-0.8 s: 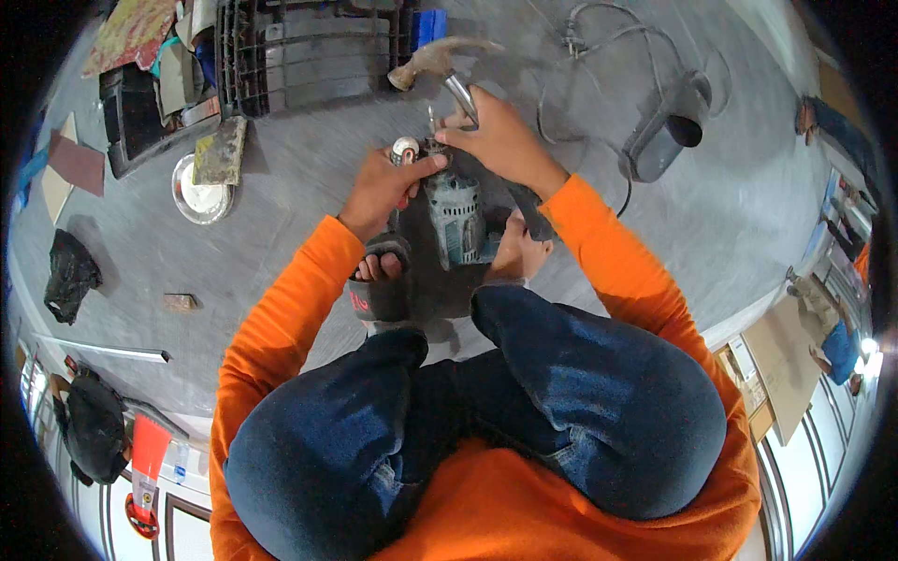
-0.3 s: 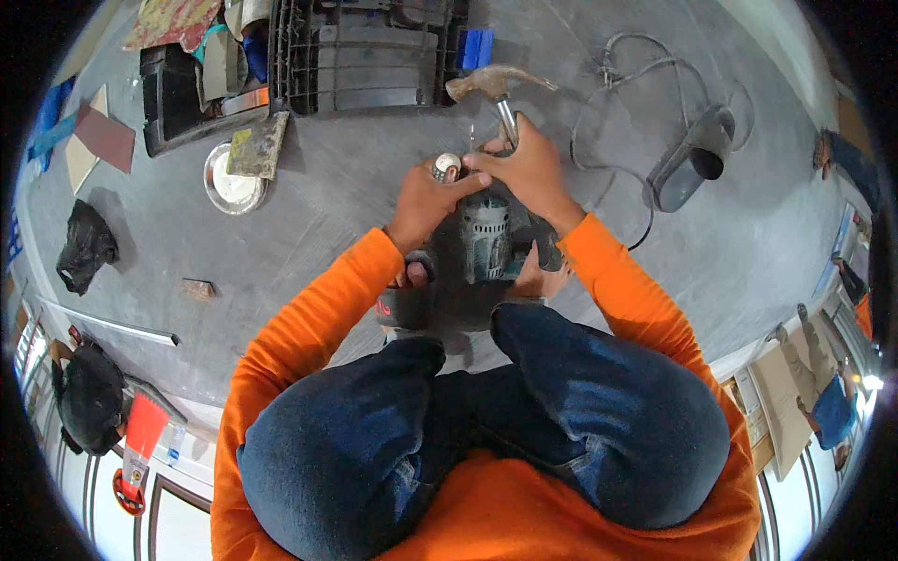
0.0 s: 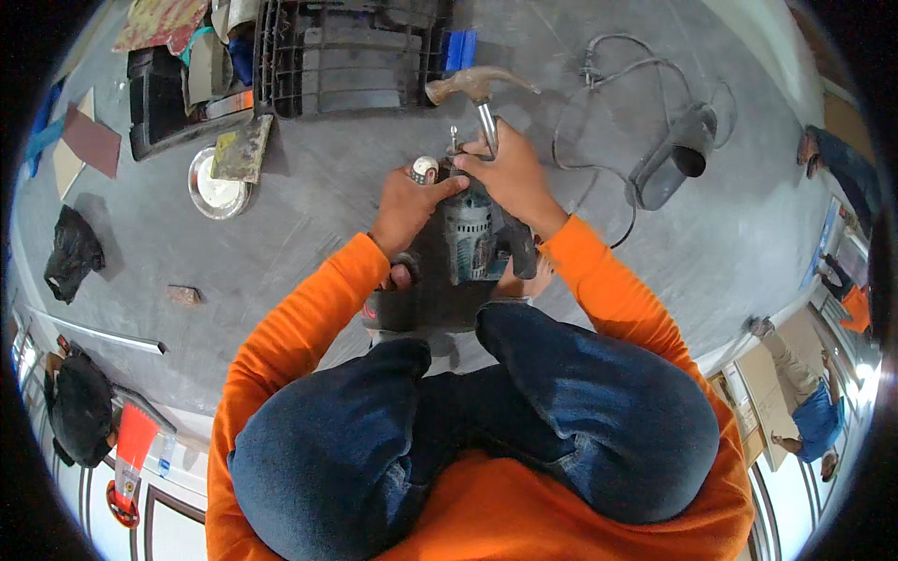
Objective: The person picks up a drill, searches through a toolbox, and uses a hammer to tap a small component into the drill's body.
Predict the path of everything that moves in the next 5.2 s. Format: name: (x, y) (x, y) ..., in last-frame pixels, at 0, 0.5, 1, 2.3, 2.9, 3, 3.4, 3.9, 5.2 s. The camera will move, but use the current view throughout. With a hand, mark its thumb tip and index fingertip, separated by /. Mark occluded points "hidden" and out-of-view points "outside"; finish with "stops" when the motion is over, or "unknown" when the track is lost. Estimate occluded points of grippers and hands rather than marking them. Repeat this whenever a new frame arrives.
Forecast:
claw hammer with black grip: (491, 140) (493, 144) (486, 144) (490, 149) (492, 149) (489, 149) (499, 147) (494, 148) (604, 142)
screwdriver with white and red handle: (422, 177) (430, 177) (421, 178) (392, 153) (395, 138) (391, 139) (403, 119) (419, 127) (437, 131)
left hand: (464, 182)/(444, 190) (467, 182)/(447, 188) (460, 183)/(442, 184) (355, 122)/(397, 139) (380, 110)/(409, 113) (379, 112)/(406, 112) (433, 102)/(430, 108) (457, 115)/(445, 118) (484, 131)/(469, 131)
right hand: (456, 159)/(478, 140) (458, 161)/(476, 152) (450, 160)/(470, 148) (453, 158)/(474, 152) (451, 155)/(473, 148) (450, 156)/(474, 149) (467, 149)/(488, 148) (455, 160)/(474, 149) (582, 164)/(582, 127)

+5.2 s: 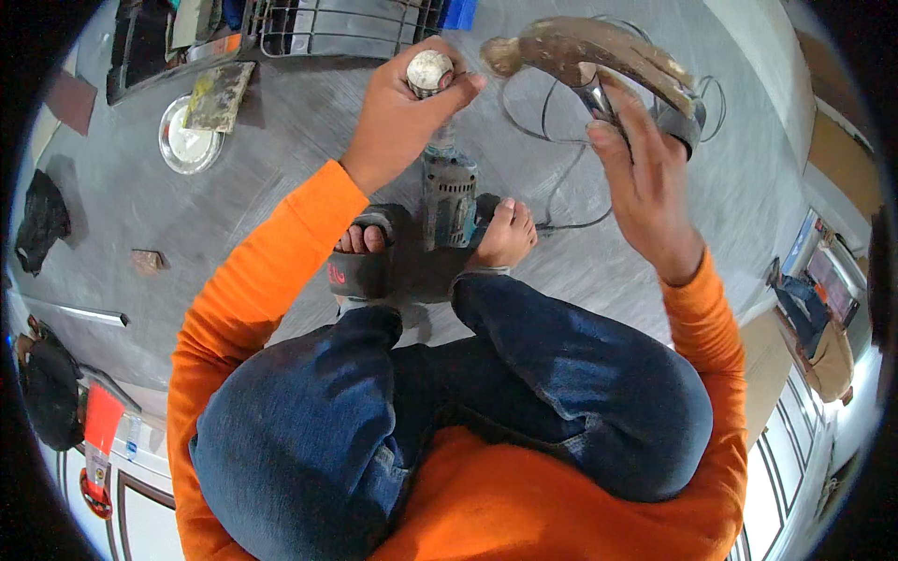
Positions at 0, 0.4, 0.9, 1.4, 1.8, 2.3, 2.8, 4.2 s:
claw hammer with black grip: (606, 107) (569, 97) (504, 109) (474, 106) (479, 106) (479, 107) (483, 109) (490, 114)
screwdriver with white and red handle: (431, 81) (447, 86) (404, 120) (410, 126) (405, 127) (411, 124) (416, 124) (412, 90)
left hand: (480, 85)/(464, 85) (492, 96)/(477, 88) (439, 123)/(412, 130) (451, 138)/(421, 144) (443, 141)/(416, 147) (449, 140)/(422, 145) (451, 139)/(422, 148) (425, 85)/(437, 74)
right hand: (582, 125)/(584, 91) (582, 138)/(575, 72) (463, 117)/(493, 99) (437, 115)/(465, 100) (439, 116)/(457, 100) (437, 117)/(465, 101) (440, 114)/(465, 102) (445, 118)/(477, 116)

